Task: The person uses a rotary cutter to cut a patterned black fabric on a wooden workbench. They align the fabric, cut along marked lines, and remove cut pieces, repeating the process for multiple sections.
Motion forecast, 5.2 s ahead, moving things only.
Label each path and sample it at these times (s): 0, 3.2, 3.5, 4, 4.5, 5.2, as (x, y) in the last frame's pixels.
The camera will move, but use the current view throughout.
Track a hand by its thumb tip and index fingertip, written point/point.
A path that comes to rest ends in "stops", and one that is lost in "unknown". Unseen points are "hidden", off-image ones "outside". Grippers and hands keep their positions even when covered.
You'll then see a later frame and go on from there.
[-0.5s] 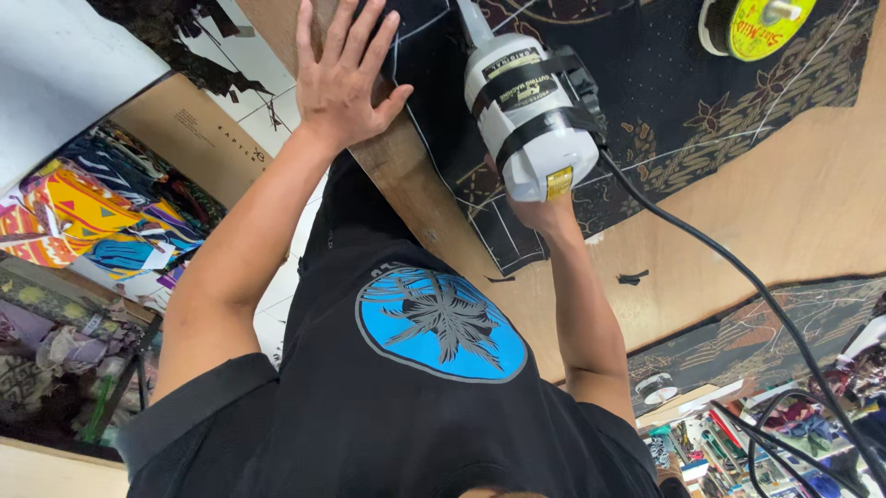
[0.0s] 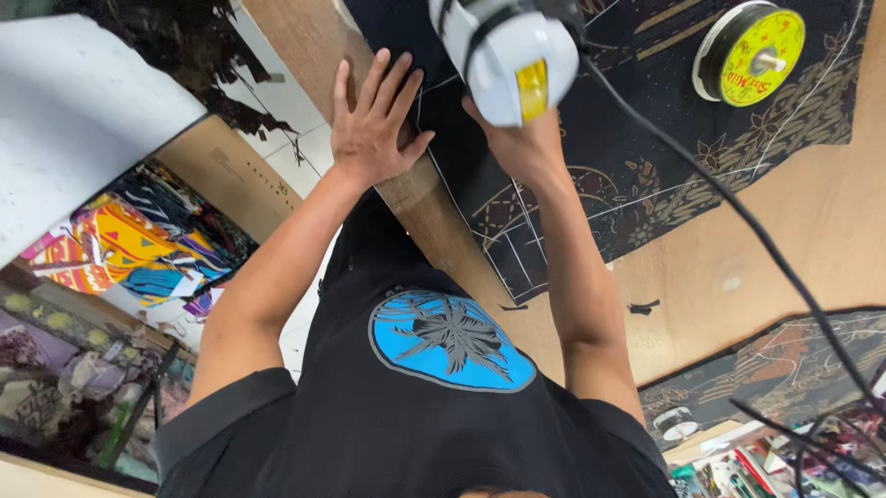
white electric rotary cutter: (509, 55) (599, 362) (603, 362) (587, 364) (559, 371) (529, 371)
long black patterned fabric strip: hidden (490, 187) (491, 169) (507, 208) (513, 232) (490, 229)
right hand: (467, 105)/(477, 83) (566, 342)/(562, 350) (574, 344)/(571, 349) (562, 359)/(571, 358) (528, 379)/(524, 377) (498, 378)/(505, 370)

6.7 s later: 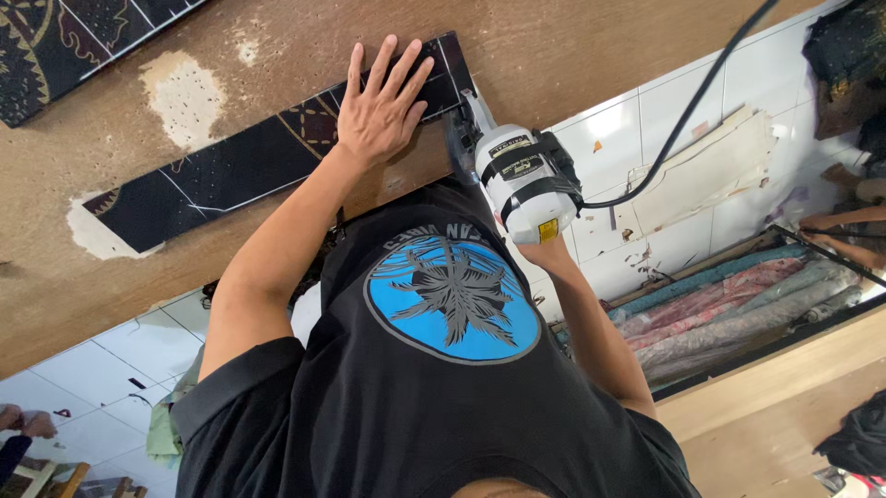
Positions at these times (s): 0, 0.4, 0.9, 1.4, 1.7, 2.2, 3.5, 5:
white electric rotary cutter: (523, 177) (518, 163) (505, 117) (528, 113) (545, 171) (457, 224) (398, 171) (645, 54)
long black patterned fabric strip: (270, 152) (267, 153) (259, 158) (270, 159) (276, 155) (261, 162) (230, 173) (346, 156)
left hand: (426, 106)/(430, 60) (426, 107)/(430, 61) (423, 107)/(419, 56) (377, 107)/(367, 71) (302, 155)/(286, 125) (322, 148)/(316, 111) (317, 152)/(303, 108) (409, 116)/(396, 82)
right hand: (498, 221)/(501, 204) (488, 202)/(494, 187) (473, 165)/(482, 150) (508, 169)/(510, 147) (541, 215)/(537, 197) (451, 263)/(449, 248) (369, 216)/(382, 198) (607, 120)/(625, 130)

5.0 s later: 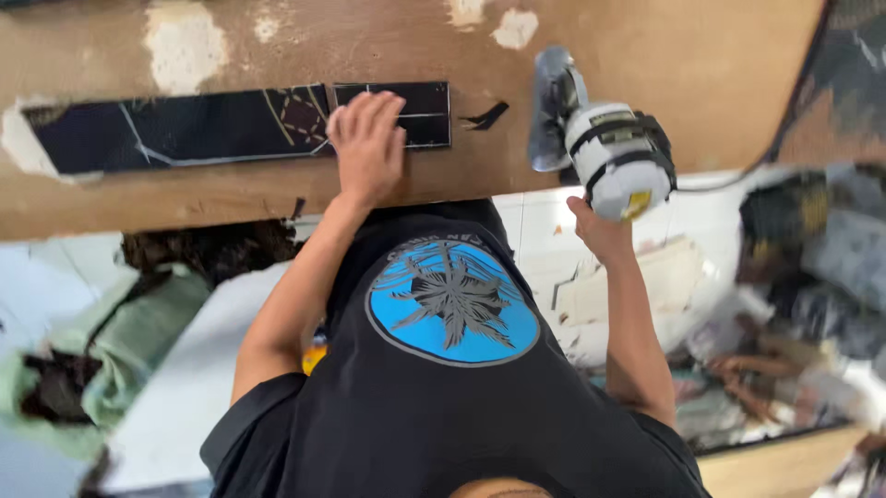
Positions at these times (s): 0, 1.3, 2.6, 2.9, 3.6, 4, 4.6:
white electric rotary cutter: (612, 155) (646, 102) (583, 156) (572, 169) (560, 163) (538, 154) (511, 118)
small black fabric rectangle: (413, 131) (409, 97) (421, 126) stops
small black fabric rectangle: (415, 98) (431, 102) (440, 94) (445, 93) (447, 91) (442, 83) (434, 60)
left hand: (397, 135)/(394, 101) (411, 122)/(393, 109) (436, 152)/(404, 124) (427, 138)/(392, 98) (423, 135)/(384, 102) stops
right hand: (568, 200)/(581, 213) (615, 161)/(626, 167) (595, 204)/(582, 185) (590, 215)/(578, 201) (574, 209)/(561, 201) (536, 200)/(531, 188) (519, 177)/(511, 167)

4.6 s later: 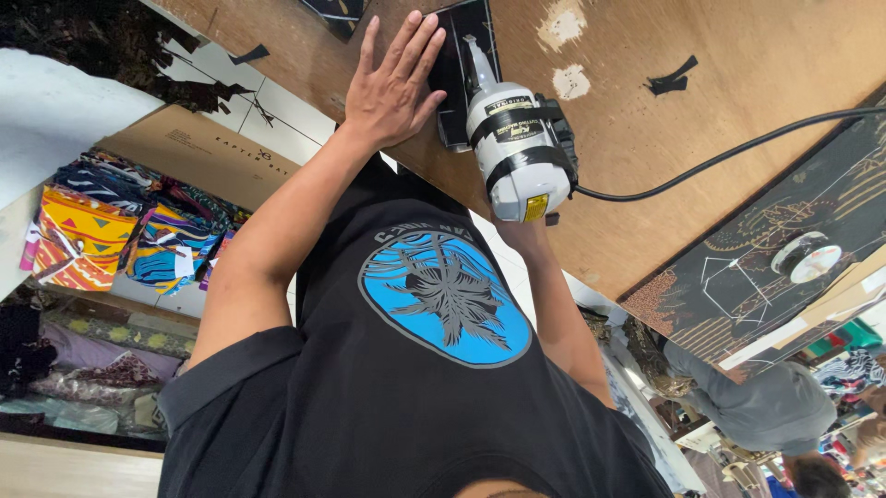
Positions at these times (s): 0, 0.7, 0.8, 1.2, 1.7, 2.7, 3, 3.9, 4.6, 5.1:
white electric rotary cutter: (519, 147) (518, 94) (520, 76) (529, 123) (592, 224) hidden hidden hidden outside outside
small black fabric rectangle: (448, 86) (447, 81) (445, 80) (449, 87) (460, 83) (466, 91) (468, 86) (447, 86) stops
small black fabric rectangle: (482, 35) (482, 35) (482, 35) (482, 35) (482, 35) (482, 35) (482, 35) (496, 61) (515, 87) (497, 113)
black fabric offcut: (552, 219) (552, 219) (552, 219) (552, 219) (552, 219) (552, 219) (552, 219) (618, 163) (648, 132) outside
thin black fabric scrap: (520, 121) (520, 121) (520, 121) (520, 121) (520, 121) (520, 121) (600, 149) (620, 165) (645, 125) hidden
left hand: (444, 94)/(434, 31) (443, 93)/(435, 27) (440, 91)/(431, 28) (432, 86)/(428, 26) (442, 86)/(444, 29) (441, 85)/(448, 36) (444, 80)/(448, 31) (507, 52)/(502, 1) (506, 74)/(505, 53) (504, 146)/(505, 118)
right hand: (489, 198)/(488, 184) (473, 138)/(478, 123) (475, 130)/(472, 113) (488, 181)/(499, 164) (569, 249)/(578, 235) (656, 84)/(677, 59) (592, 179)/(631, 131) (615, 173)/(629, 170) (623, 118)/(639, 104) (512, 161)/(535, 124)

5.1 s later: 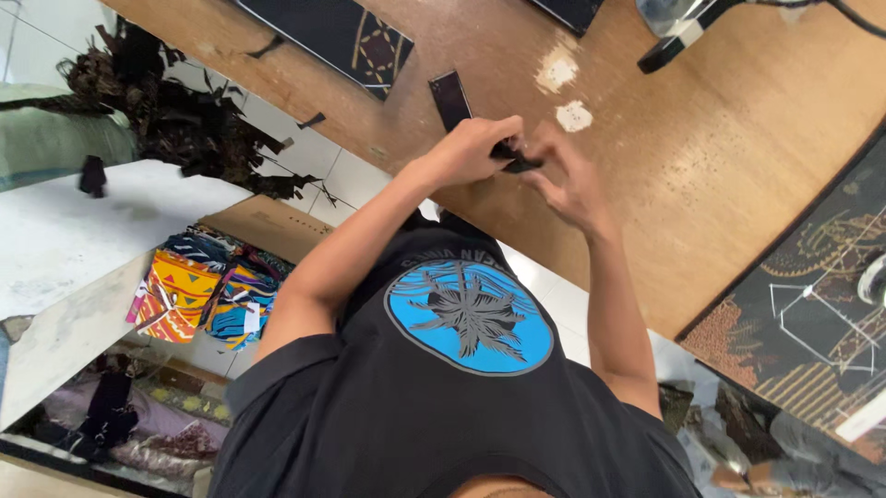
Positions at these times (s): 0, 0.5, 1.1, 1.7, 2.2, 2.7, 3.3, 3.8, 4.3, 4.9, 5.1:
small black fabric rectangle: (453, 108) (463, 156) (459, 128) (490, 164) (442, 212) (273, 217) (109, 116) outside hidden hidden hidden
small black fabric rectangle: (509, 152) (468, 137) (461, 126) (484, 162) (444, 205) (292, 209) (137, 115) outside hidden hidden hidden
left hand: (511, 166)/(508, 142) (470, 150)/(473, 121) (457, 101)/(451, 58) (486, 161)/(482, 137) (452, 201)/(460, 180) (211, 181)/(223, 162) (87, 194)/(100, 175) outside/(6, 107) outside outside outside
right hand: (519, 176)/(533, 142) (475, 185)/(477, 177) (474, 158)/(491, 167) (491, 183)/(514, 145) (443, 221)/(435, 203) (274, 237)/(269, 218) (81, 111)/(84, 102) outside outside outside outside

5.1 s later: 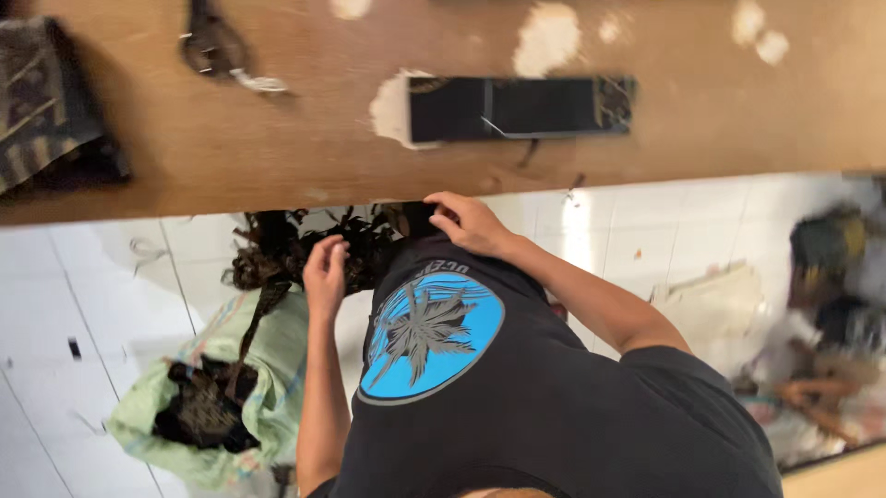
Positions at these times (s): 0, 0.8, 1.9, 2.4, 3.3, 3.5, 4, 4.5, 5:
white electric rotary cutter: hidden hidden hidden hidden outside outside outside outside (870, 136)
long black patterned fabric strip: (521, 108) (527, 107) (743, 91) (637, 103) (631, 121) (622, 119) (628, 112) (611, 118) (615, 118)
left hand: (340, 248)/(341, 240) (618, 141)/(624, 124) outside (598, 75)/(584, 82) (709, 149)/(730, 113) (712, 144)/(741, 117) (732, 120)/(741, 91) (739, 75)/(751, 68) (731, 73)/(746, 73)
right hand: (434, 224)/(427, 206) (605, 210)/(600, 180) (694, 115)/(699, 97) (777, 115)/(777, 117) outside/(837, 1) (863, 4)/(866, 5) (875, 103)/(871, 109) (838, 146)/(843, 153) (813, 168)/(824, 182)

